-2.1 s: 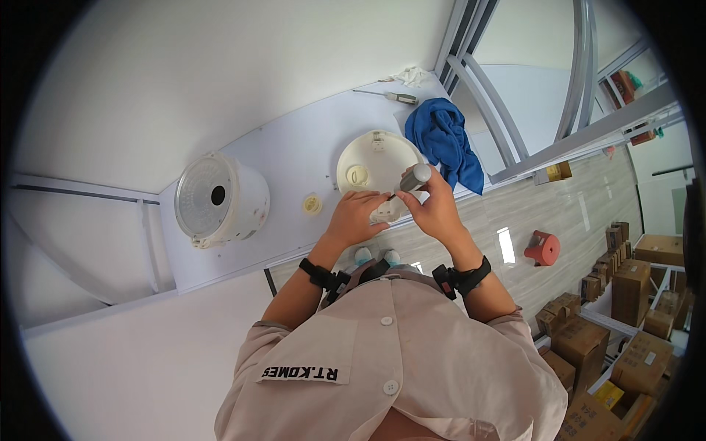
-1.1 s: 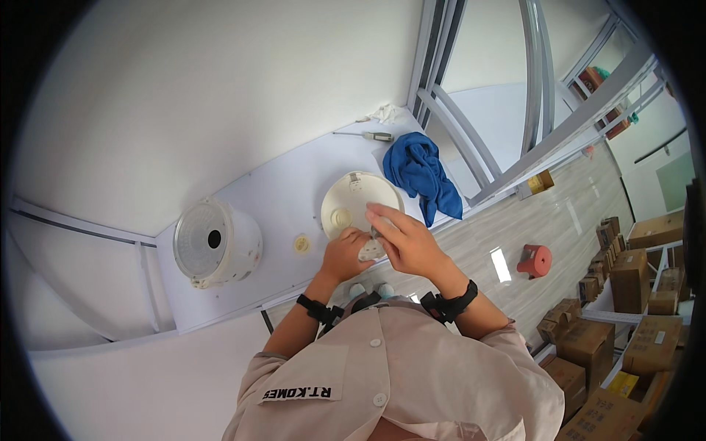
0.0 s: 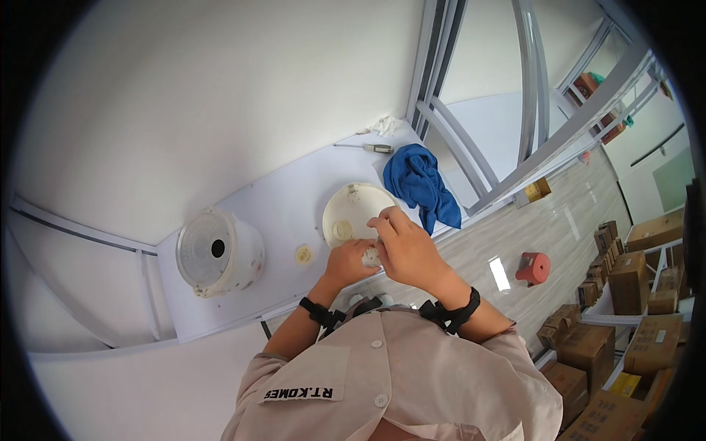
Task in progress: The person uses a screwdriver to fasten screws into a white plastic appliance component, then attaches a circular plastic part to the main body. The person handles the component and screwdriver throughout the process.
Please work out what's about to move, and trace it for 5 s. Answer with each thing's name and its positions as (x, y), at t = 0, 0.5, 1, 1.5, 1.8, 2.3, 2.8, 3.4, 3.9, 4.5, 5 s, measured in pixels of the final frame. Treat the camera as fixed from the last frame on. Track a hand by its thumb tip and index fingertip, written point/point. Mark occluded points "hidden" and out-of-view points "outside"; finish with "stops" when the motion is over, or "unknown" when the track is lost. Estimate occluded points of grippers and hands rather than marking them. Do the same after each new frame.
grey-handled screwdriver: hidden (384, 241) (386, 242) (386, 245) (387, 241) (382, 244) (384, 243) (381, 240) (383, 242) (386, 235) (401, 224)
left hand: (376, 268)/(375, 246) (378, 267)/(375, 244) (377, 268)/(374, 244) (377, 268)/(373, 244) (378, 268)/(374, 244) (377, 267)/(373, 243) (378, 268)/(374, 243) (377, 269)/(375, 244) (379, 266)/(376, 241) (375, 262)/(373, 234) (324, 235)/(317, 228)
right hand: (371, 245)/(375, 222) (384, 242)/(385, 223) (384, 244)/(390, 224) (381, 254)/(385, 226) (381, 251)/(389, 231) (381, 253)/(382, 229) (383, 254)/(391, 230) (381, 248)/(384, 232) (382, 251)/(396, 240) (383, 243)/(390, 227) (400, 229)/(413, 214)

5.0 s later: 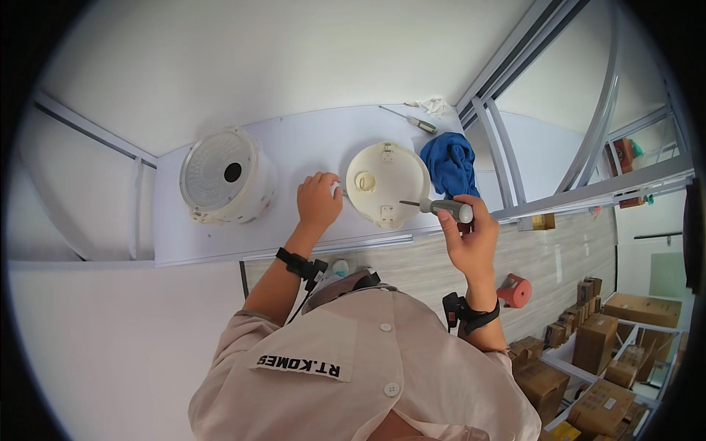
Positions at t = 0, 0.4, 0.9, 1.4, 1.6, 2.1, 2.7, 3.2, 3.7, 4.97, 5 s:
grey-handled screwdriver: (438, 207) (442, 213) (445, 209) (435, 212) (439, 212) (439, 214) (440, 214) (433, 204) (409, 198) (403, 218) (405, 221)
left hand: (344, 191)/(339, 183) (340, 195)/(337, 196) (337, 179)/(336, 177) (379, 210)/(381, 205) (385, 211)/(386, 205) (386, 214)/(386, 207) (385, 216)/(388, 210) (384, 215)/(390, 202) (384, 214)/(388, 202) (389, 233)/(389, 206) (389, 233)/(389, 206)
right hand: (437, 212)/(453, 201) (442, 217)/(457, 207) (444, 215)/(459, 203) (434, 217)/(449, 203) (439, 217)/(453, 203) (440, 218)/(451, 205) (443, 218)/(454, 202) (440, 214)/(447, 185) (413, 207)/(415, 181) (401, 227)/(405, 212) (401, 227)/(407, 212)

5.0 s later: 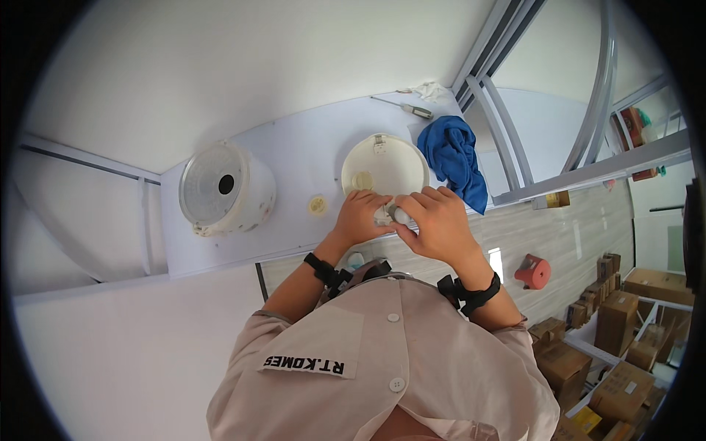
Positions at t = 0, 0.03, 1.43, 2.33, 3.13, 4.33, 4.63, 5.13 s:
grey-handled screwdriver: (398, 214) (400, 217) (412, 208) (415, 206) (415, 206) (416, 202) (417, 204) (425, 203)
left hand: (393, 227)/(390, 200) (393, 227)/(390, 200) (394, 227)/(395, 202) (395, 226)/(396, 202) (395, 225)/(396, 201) (394, 225)/(396, 202) (395, 225)/(396, 202) (362, 190)/(353, 168)
right hand: (397, 224)/(400, 207) (397, 223)/(402, 207) (407, 215)/(420, 189) (406, 209)/(422, 187) (408, 206)/(424, 186) (413, 208)/(428, 194) (413, 207)/(428, 196) (432, 211)/(436, 196)

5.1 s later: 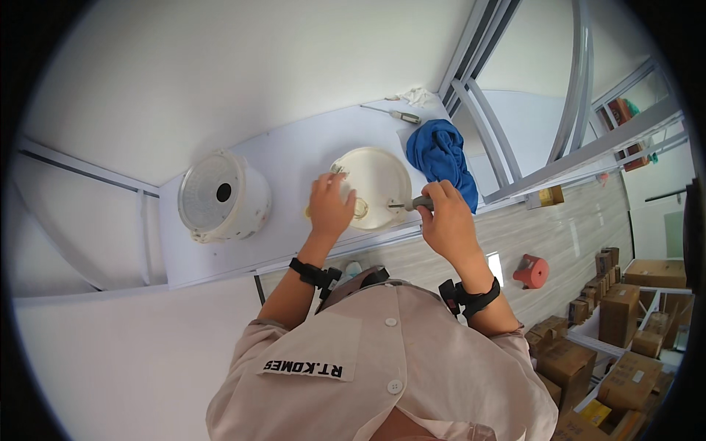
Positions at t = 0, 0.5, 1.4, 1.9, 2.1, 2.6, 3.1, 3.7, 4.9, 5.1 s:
grey-handled screwdriver: (416, 203) (413, 194) (409, 192) (409, 193) (411, 192) (414, 191) (419, 194) (436, 187) (442, 194) (439, 196)
round white plastic cooker lid: (371, 187) (371, 202) (376, 208) (380, 196) (389, 195) stops
small metal screw: hidden hidden hidden hidden hidden hidden hidden (371, 194) (391, 212) (393, 219)
left hand: (355, 195)/(345, 174) (341, 201)/(331, 181) (360, 232)/(346, 209) (372, 219)/(350, 210) (377, 222)/(356, 208) (339, 202)/(337, 194) (339, 201)/(336, 199) (369, 194)/(369, 188) (387, 213)/(391, 206) (392, 221)/(396, 208)
right hand: (423, 210)/(426, 195) (416, 202)/(413, 180) (411, 199)/(412, 180) (413, 201)/(416, 182) (414, 199)/(418, 180) (415, 199)/(420, 181) (421, 201)/(427, 183) (451, 187)/(465, 167) (454, 191)/(462, 171) (444, 192)/(453, 173)

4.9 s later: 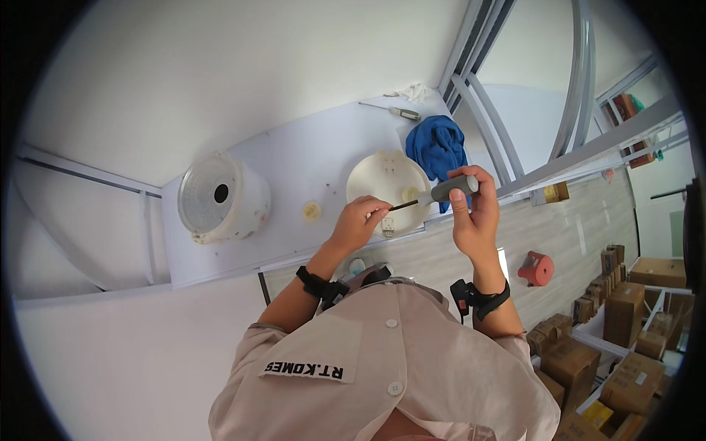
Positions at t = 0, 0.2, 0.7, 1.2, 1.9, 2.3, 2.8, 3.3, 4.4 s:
grey-handled screwdriver: (439, 192) (436, 194) (426, 198) (417, 199) (408, 209) (411, 211) (411, 210) (416, 209) (408, 211)
left hand: (386, 211)/(390, 204) (391, 219)/(395, 206) (390, 247)/(399, 208) (388, 241)/(395, 205) (389, 240)/(395, 210) (392, 241)/(390, 220) (392, 241)/(395, 217) stops
right hand: (451, 189)/(460, 168) (441, 189)/(450, 170) (423, 196)/(431, 178) (412, 202)/(421, 182) (406, 215)/(407, 188) (400, 214)/(417, 197) (411, 211)/(421, 193) (413, 211)/(425, 193) (402, 210)/(410, 190)

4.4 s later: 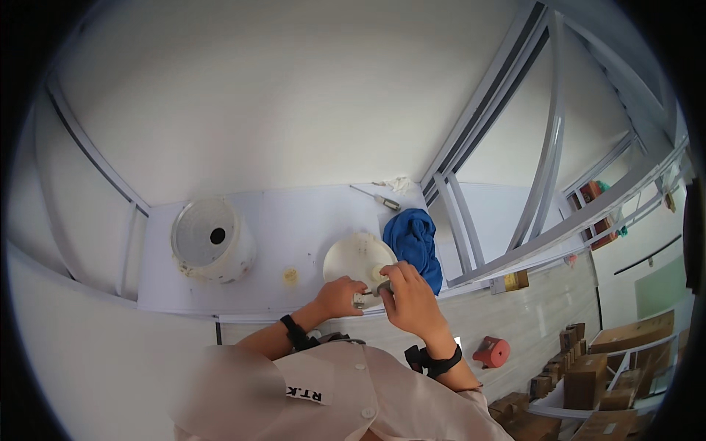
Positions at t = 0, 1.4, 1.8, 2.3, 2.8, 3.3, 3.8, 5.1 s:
grey-handled screwdriver: (383, 288) (386, 277) (385, 277) (381, 277) (375, 278) (373, 280) (380, 279) (411, 267)
left hand: (360, 313)/(364, 292) (362, 313)/(366, 291) (362, 313)/(367, 293) (363, 313)/(366, 293) (363, 313)/(364, 295) (361, 313)/(363, 290) (339, 269)/(337, 262) (340, 257)/(347, 252)
right hand: (377, 286)/(387, 270) (380, 283)/(387, 262) (377, 282)/(384, 262) (372, 284)/(377, 262) (368, 287)/(367, 264) (370, 285)/(370, 263) (378, 284)/(380, 263) (429, 274)/(448, 254)

